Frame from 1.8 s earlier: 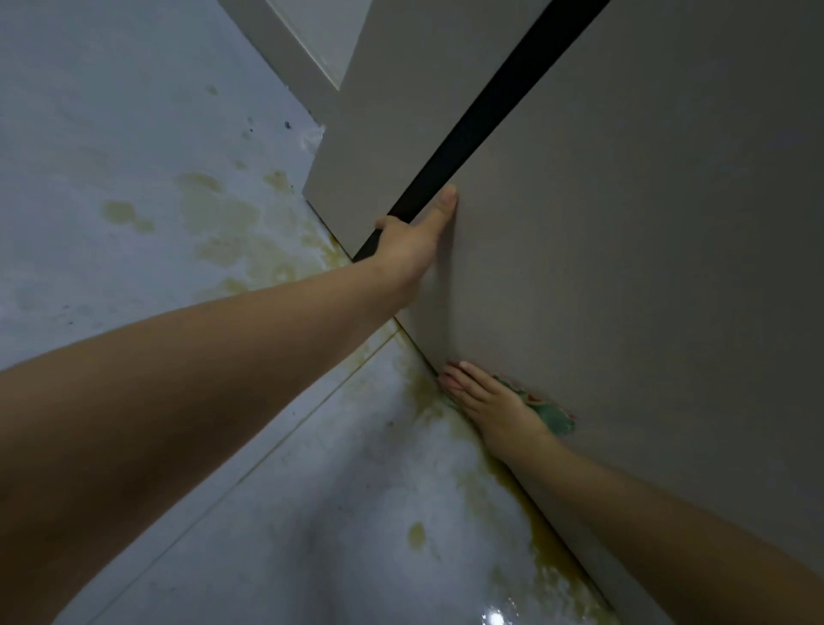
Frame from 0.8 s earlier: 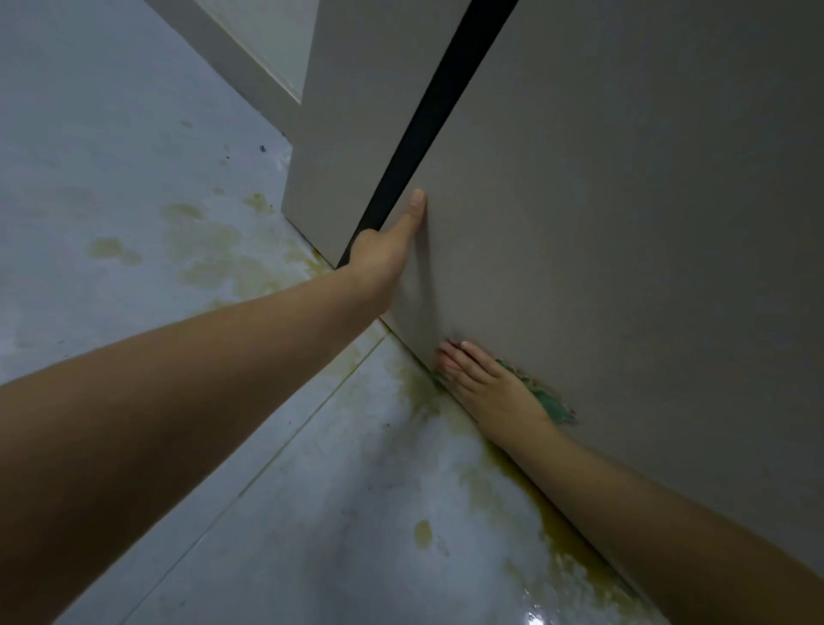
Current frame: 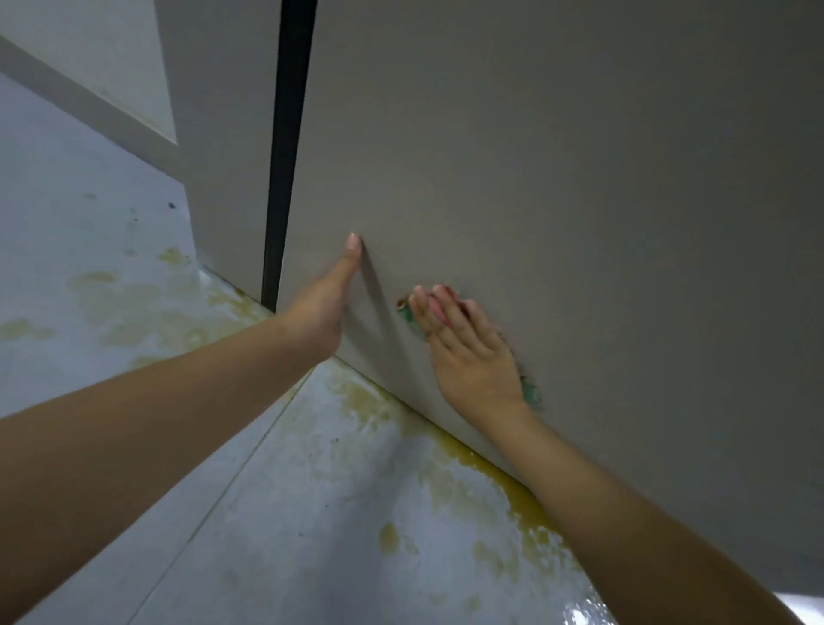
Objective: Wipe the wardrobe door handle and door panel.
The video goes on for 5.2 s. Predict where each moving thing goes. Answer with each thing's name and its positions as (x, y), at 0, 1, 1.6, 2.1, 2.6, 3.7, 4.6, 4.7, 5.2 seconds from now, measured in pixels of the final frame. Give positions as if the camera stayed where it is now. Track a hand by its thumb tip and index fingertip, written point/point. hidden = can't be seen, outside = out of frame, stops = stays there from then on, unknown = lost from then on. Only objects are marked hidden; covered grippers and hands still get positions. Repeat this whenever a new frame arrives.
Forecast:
pink and green rag: (474, 348) (395, 309) (358, 287) (469, 402) (485, 426) (565, 480) (615, 526) (621, 531) (607, 497)
left hand: (346, 249)/(345, 258) (273, 205)/(284, 240) (280, 222)/(274, 244) (382, 271)/(327, 273) (402, 275)/(325, 284) (499, 366)/(425, 368) (502, 362)/(447, 366) (502, 362)/(454, 365) (503, 344)/(472, 350)
right hand: (453, 334)/(428, 289) (404, 321)/(366, 280) (352, 305)/(305, 272) (484, 418)/(449, 394) (434, 431)/(399, 409) (501, 472)/(480, 456) unknown

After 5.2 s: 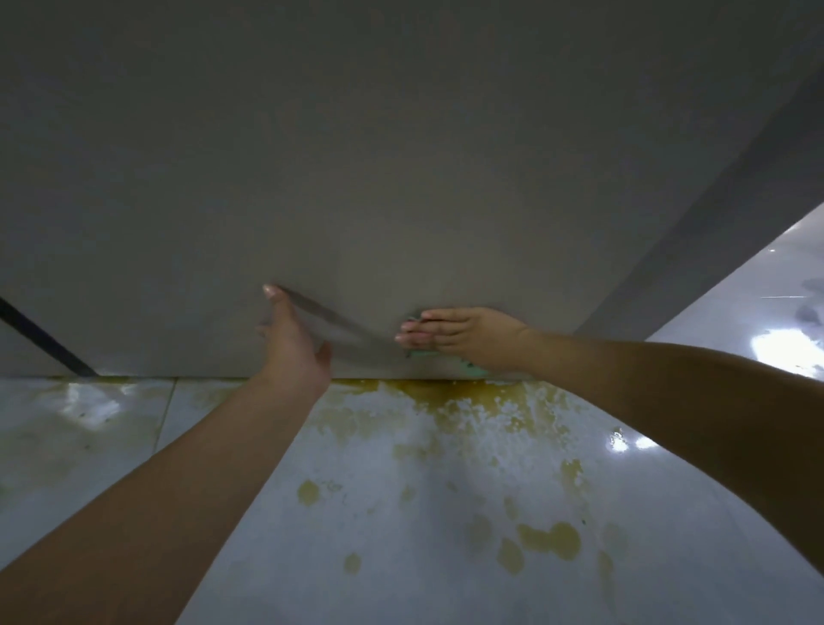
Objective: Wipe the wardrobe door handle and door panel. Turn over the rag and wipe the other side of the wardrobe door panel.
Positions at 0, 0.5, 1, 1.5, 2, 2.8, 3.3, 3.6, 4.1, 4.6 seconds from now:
pink and green rag: (457, 345) (390, 330) (448, 306) (463, 363) (434, 379) (361, 420) outside hidden hidden hidden
left hand: (270, 276)/(280, 297) (254, 267)/(288, 270) (260, 271)/(274, 290) (318, 288)/(289, 331) (313, 293)/(298, 323) (285, 326)/(309, 340) outside/(10, 367) unknown
right hand: (464, 342)/(409, 342) (395, 331)/(354, 324) (462, 295)/(408, 274) (456, 376)/(419, 376) unknown

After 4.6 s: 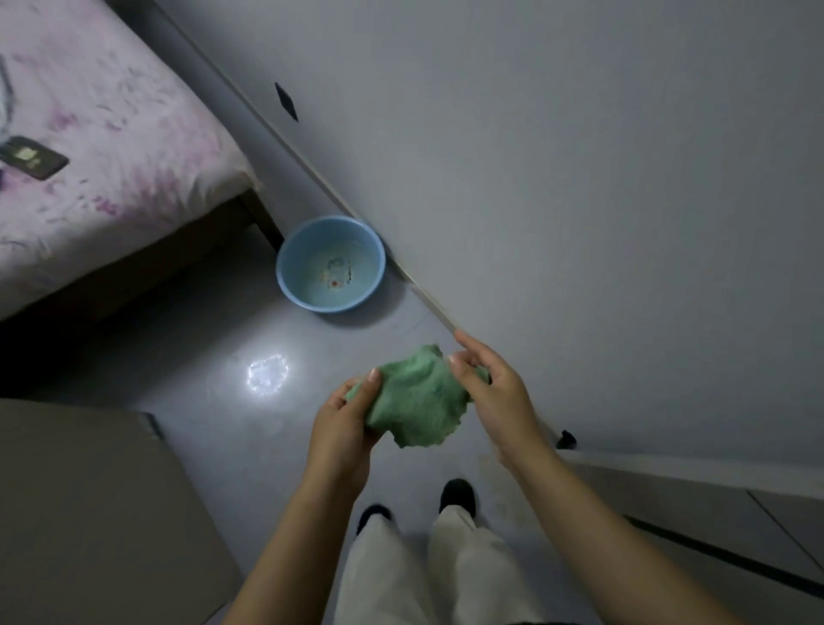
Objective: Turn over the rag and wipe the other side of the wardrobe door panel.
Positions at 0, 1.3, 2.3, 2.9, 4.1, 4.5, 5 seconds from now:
pink and green rag: (417, 397) (483, 152) (515, 91) (532, 76) (516, 81) (586, 56) (699, 315)
left hand: (381, 377)/(390, 379) (480, 120)/(475, 135) outside/(514, 8) (475, 83)/(467, 85) (461, 44)/(480, 21) outside (784, 219)/(739, 258)
right hand: (449, 356)/(450, 331) (538, 69)/(532, 68) (620, 60)/outside outside (589, 82)/(612, 45) (738, 20)/(710, 57) outside/(821, 392)

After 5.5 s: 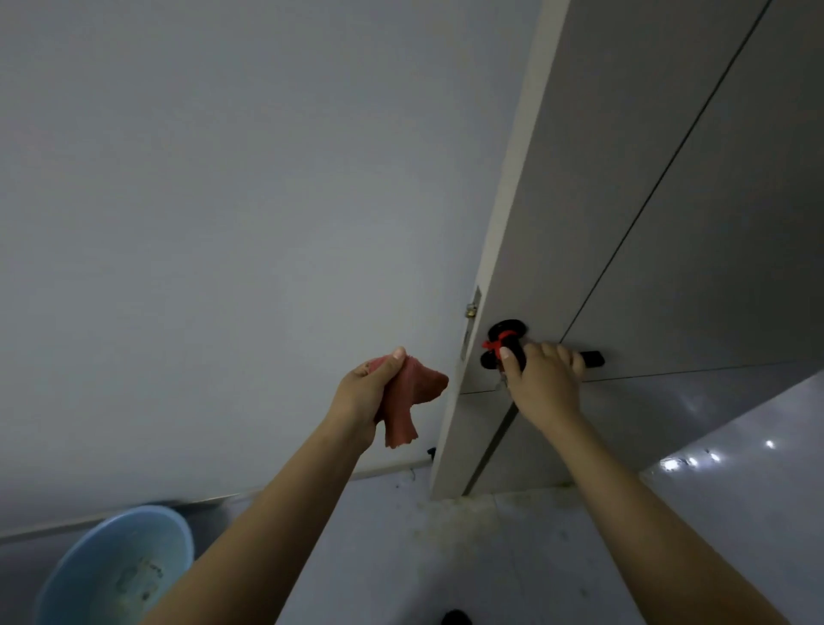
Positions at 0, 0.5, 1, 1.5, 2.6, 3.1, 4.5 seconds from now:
pink and green rag: (407, 393) (444, 414) (556, 522) outside outside outside hidden
light wood door with black stripe and handle: (644, 245) (714, 298) outside outside hidden hidden hidden
left hand: (407, 352)/(410, 365) (446, 371)/(448, 383) (590, 491)/(587, 509) outside outside outside unknown
right hand: (508, 347)/(524, 354) (518, 366)/(530, 374) outside outside outside outside unknown

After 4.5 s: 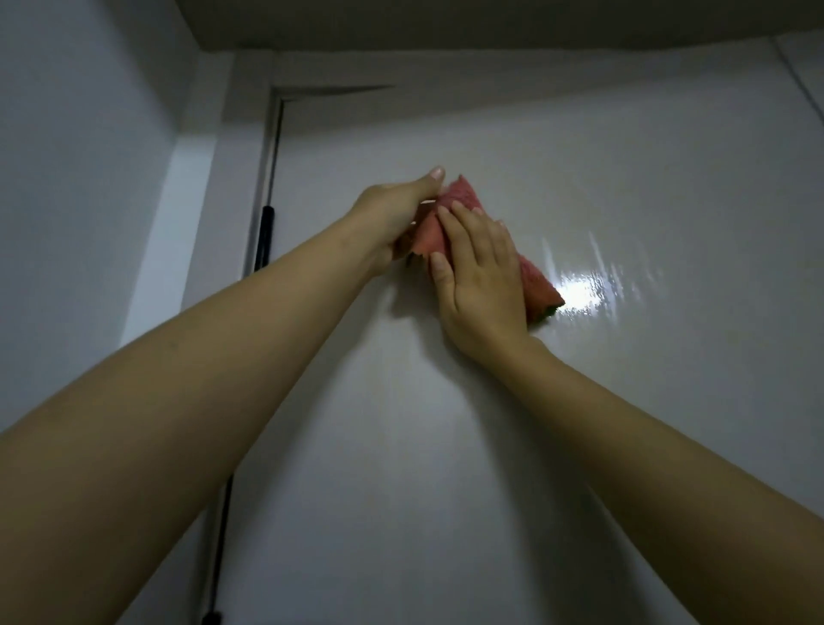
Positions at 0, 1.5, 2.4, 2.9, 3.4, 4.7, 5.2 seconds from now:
pink and green rag: (479, 251) (360, 185) (458, 225) (494, 180) (509, 186) (602, 219) (641, 228)
left hand: (441, 169)/(450, 192) (310, 221)/(301, 202) (356, 229)/(330, 200) (358, 222)/(334, 204) (368, 227)/(334, 205) (503, 227)/(464, 199) (505, 218)/(465, 200)
right hand: (434, 246)/(444, 202) (315, 187)/(308, 157) (414, 230)/(407, 190) (443, 160)/(441, 130) (459, 157)/(462, 128) (558, 202)/(546, 168) (599, 207)/(586, 171)

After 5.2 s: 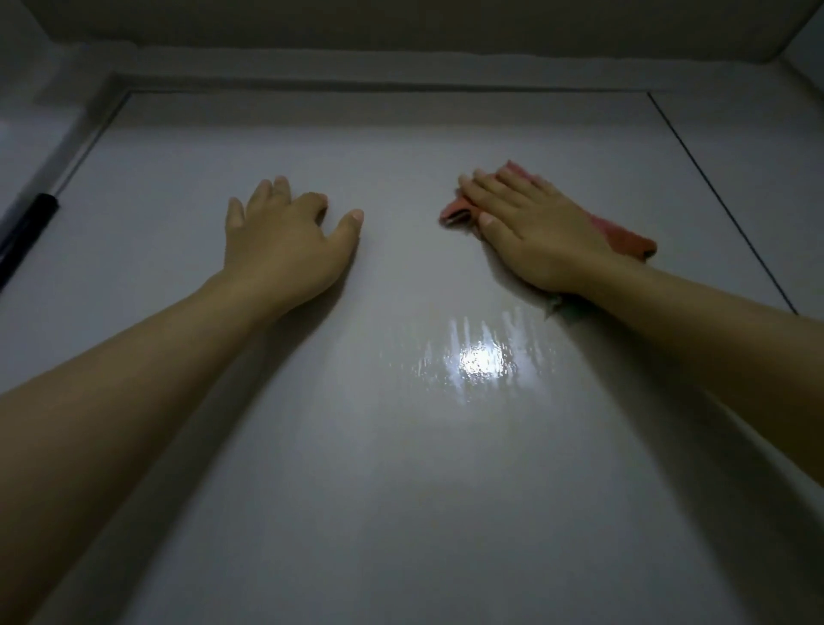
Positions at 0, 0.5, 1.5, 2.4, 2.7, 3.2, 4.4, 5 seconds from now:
pink and green rag: (547, 232) (638, 226) (683, 276) outside outside outside (704, 387) (623, 334)
left hand: (357, 211)/(322, 194) (508, 225)/(469, 207) (520, 235)/(454, 233) (606, 261)/(565, 221) (611, 264)/(567, 221) (605, 281)/(537, 243) (537, 322)/(489, 272) (534, 325)/(491, 271)
right hand: (488, 202)/(477, 162) (572, 196)/(558, 158) (625, 246)/(603, 205) (787, 233)/(773, 201) (781, 313)/(755, 262) (780, 320)/(754, 272) (659, 359)/(642, 297) (603, 297)/(601, 246)

